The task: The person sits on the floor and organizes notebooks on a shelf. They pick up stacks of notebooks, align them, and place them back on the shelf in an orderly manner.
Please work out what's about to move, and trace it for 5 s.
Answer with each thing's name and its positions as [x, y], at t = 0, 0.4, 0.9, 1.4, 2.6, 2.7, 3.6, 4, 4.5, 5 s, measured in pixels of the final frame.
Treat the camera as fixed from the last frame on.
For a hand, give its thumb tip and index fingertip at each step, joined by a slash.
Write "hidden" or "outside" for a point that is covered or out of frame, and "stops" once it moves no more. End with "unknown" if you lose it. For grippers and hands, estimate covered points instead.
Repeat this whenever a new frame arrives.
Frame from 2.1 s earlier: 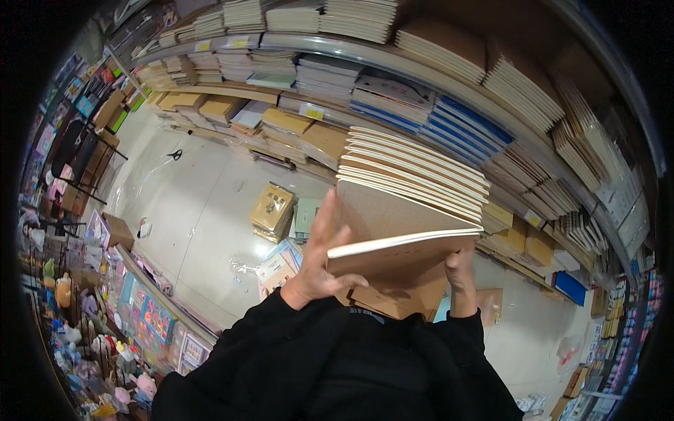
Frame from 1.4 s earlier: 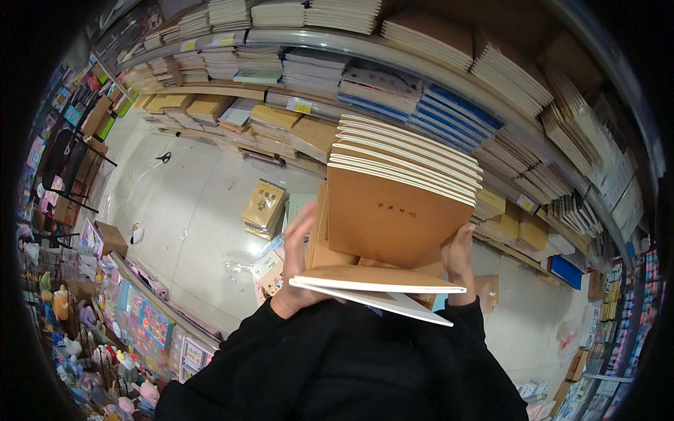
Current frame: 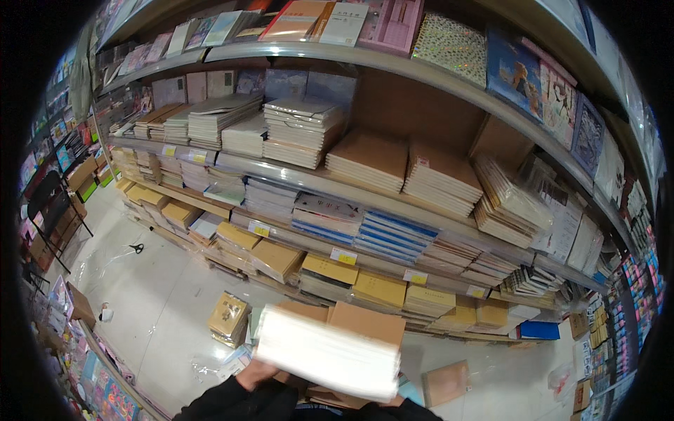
thick stack of brown notebooks: [329, 350] [381, 173] [378, 140] [374, 146] [371, 138] stops
small stack of brown notebooks: [366, 324] [366, 324] [366, 324] [366, 324] [394, 349] [398, 343] [455, 178] [456, 163] [455, 157] [453, 157]
left hand: [298, 356]/[290, 322] [353, 133]/[358, 149] [330, 141]/[330, 157] [334, 127]/[346, 136] [362, 359]/[340, 334] [366, 361]/[345, 333] [444, 161]/[439, 170] [431, 186]/[433, 160] [445, 180]/[449, 157] [477, 207]/[474, 183]
right hand: [359, 363]/[360, 347] [430, 171]/[411, 172] [413, 117]/[406, 124] [407, 109]/[408, 122] [409, 357]/[418, 346] [415, 361]/[425, 349] [488, 215]/[479, 206] [481, 190]/[473, 192] [489, 208]/[493, 201] [530, 206]/[531, 199]

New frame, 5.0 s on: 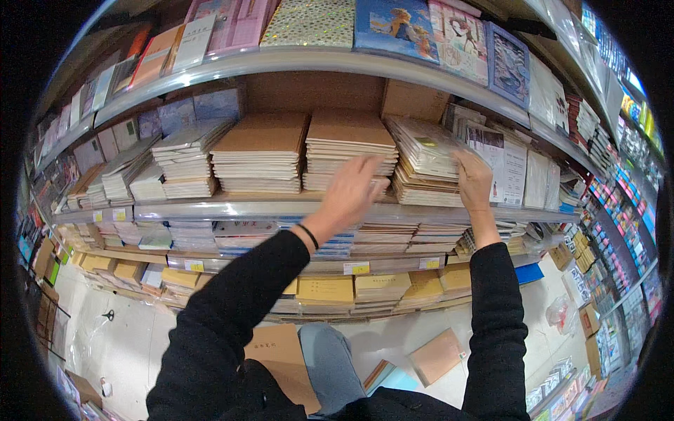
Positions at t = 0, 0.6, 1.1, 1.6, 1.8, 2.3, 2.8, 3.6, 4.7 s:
wrapped pack of white and pink notebooks: [430, 147] [446, 209] [399, 366] [386, 353] stops
yellow notebooks: hidden hidden [432, 156] [432, 156] [432, 156] [423, 153] [442, 170] [401, 276] [461, 224]
left hand: [386, 182]/[378, 156] [421, 264]/[417, 245] [368, 367]/[371, 347] [352, 354]/[359, 342] [355, 339]/[363, 328] [345, 340]/[352, 331] [349, 313]/[360, 305] [361, 273]/[365, 266] [404, 210]/[404, 203]
right hand: [456, 161]/[454, 153] [482, 263]/[488, 243] [409, 378]/[412, 369] [427, 330]/[431, 324] [458, 237]/[462, 229] [434, 167]/[434, 161] [446, 194]/[449, 188] [446, 297]/[434, 295] [497, 283]/[495, 265]

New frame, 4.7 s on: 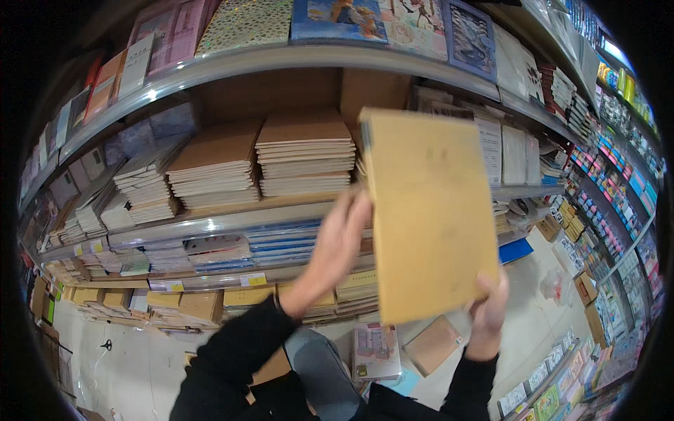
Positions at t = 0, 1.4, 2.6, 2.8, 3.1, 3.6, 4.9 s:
yellow notebooks: [432, 214] [409, 111] [405, 116] [408, 129] [407, 108] [386, 84] [401, 92]
brown notebook: hidden hidden hidden hidden [395, 153] [389, 150] [443, 176]
left hand: [363, 207]/[364, 199] [379, 112]/[372, 104] [379, 116]/[374, 107] [384, 139]/[378, 121] [374, 117]/[370, 100] [368, 94]/[358, 77] [371, 102]/[363, 92]
right hand: [480, 272]/[475, 253] [440, 127]/[427, 135] [434, 155]/[431, 159] [440, 137]/[433, 139] [434, 138]/[432, 135] [424, 169]/[420, 158] [500, 222]/[502, 210]

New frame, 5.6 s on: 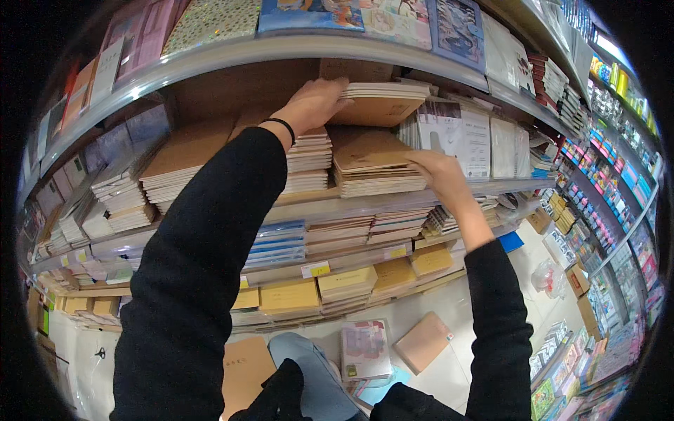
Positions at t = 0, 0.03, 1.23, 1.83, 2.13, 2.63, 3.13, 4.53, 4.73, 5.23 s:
stack of brown notebooks: [246, 372] [246, 372] [246, 372] [246, 372] [246, 372] [246, 372] [246, 372] [245, 397] [244, 406] [240, 398]
yellow notebooks: [384, 89] [384, 89] [389, 103] [394, 75] [395, 75] [398, 100] [375, 141] hidden hidden hidden
brown notebook: [374, 149] [373, 148] [368, 122] [387, 93] [389, 93] [392, 117] [381, 166] hidden hidden hidden
left hand: [349, 100]/[341, 91] [349, 99]/[340, 91] [360, 118]/[351, 96] [347, 99]/[367, 63] [346, 98]/[367, 63] [351, 119]/[373, 87] [351, 193]/[342, 158] [214, 394]/[207, 383] [207, 393]/[208, 384] [203, 393]/[204, 388]
right hand: [420, 164]/[416, 152] [413, 159]/[409, 147] [392, 133]/[386, 114] [394, 123]/[398, 99] [386, 205]/[385, 172] [387, 199]/[381, 168] [427, 152]/[440, 143] [319, 362]/[314, 351] [248, 388]/[260, 358] [246, 388]/[261, 358]

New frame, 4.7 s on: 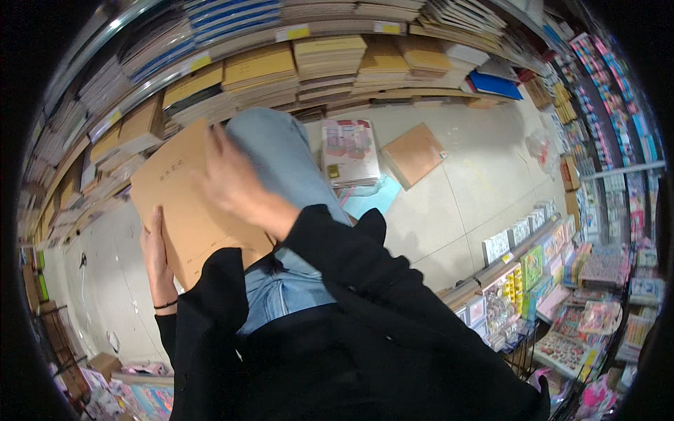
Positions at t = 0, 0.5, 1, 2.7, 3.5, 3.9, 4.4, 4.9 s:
stack of brown notebooks: [195, 205] [195, 194] [189, 204] [183, 203] [173, 154] stops
wrapped pack of brown notebooks: [414, 156] [414, 156] [414, 156] [414, 156] [474, 95] [420, 65] [293, 45] [163, 1]
left hand: [156, 208]/[160, 203] [152, 213]/[159, 213] [167, 223]/[154, 217] [160, 229]/[158, 227] unknown
right hand: [198, 171]/[215, 124] [199, 180]/[220, 137] [368, 122]/[368, 115] [404, 166]/[402, 166] [489, 162]/[482, 150] [466, 138]/[451, 122] [375, 73]/[353, 60] [218, 10]/[219, 9]

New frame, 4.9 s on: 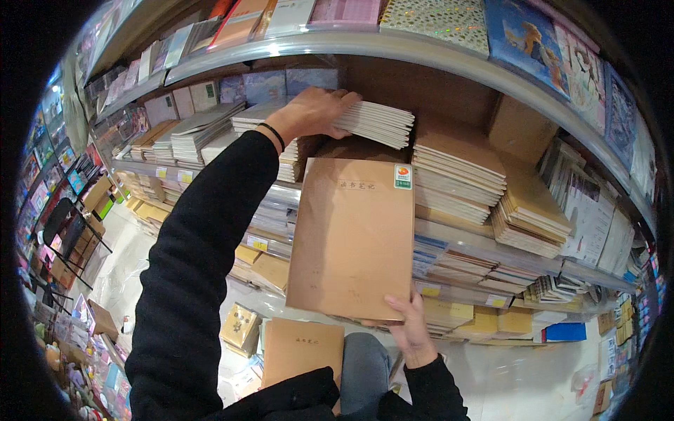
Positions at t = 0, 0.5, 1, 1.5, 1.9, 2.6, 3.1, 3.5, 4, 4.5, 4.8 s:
thick stack of brown notebooks: [369, 118] [382, 128] [371, 126] [365, 133] [373, 128] [373, 130] [373, 130] [377, 123] [382, 122] hidden hidden
wrapped pack of brown notebooks: [353, 238] [335, 215] [340, 182] [341, 190] [356, 176] [346, 176] [361, 175] [361, 163] [367, 163] hidden hidden
left hand: [343, 133]/[354, 99] [349, 141]/[376, 106] [335, 152]/[365, 118] [321, 180]/[357, 131] [332, 168]/[365, 119] [309, 171]/[291, 134] [317, 175]/[308, 155] [325, 157]/[311, 132] [335, 175]/[345, 125] [299, 233]/[288, 187] [278, 370]/[265, 348]
right hand: [389, 300]/[389, 272] [384, 256]/[370, 237] [373, 176]/[367, 173] [367, 202]/[364, 196] [382, 187]/[383, 194] [373, 207]/[400, 182] [392, 200]/[403, 186] [396, 177]/[415, 175] [385, 187]/[417, 148] [388, 287]/[398, 269] [328, 371]/[344, 352]

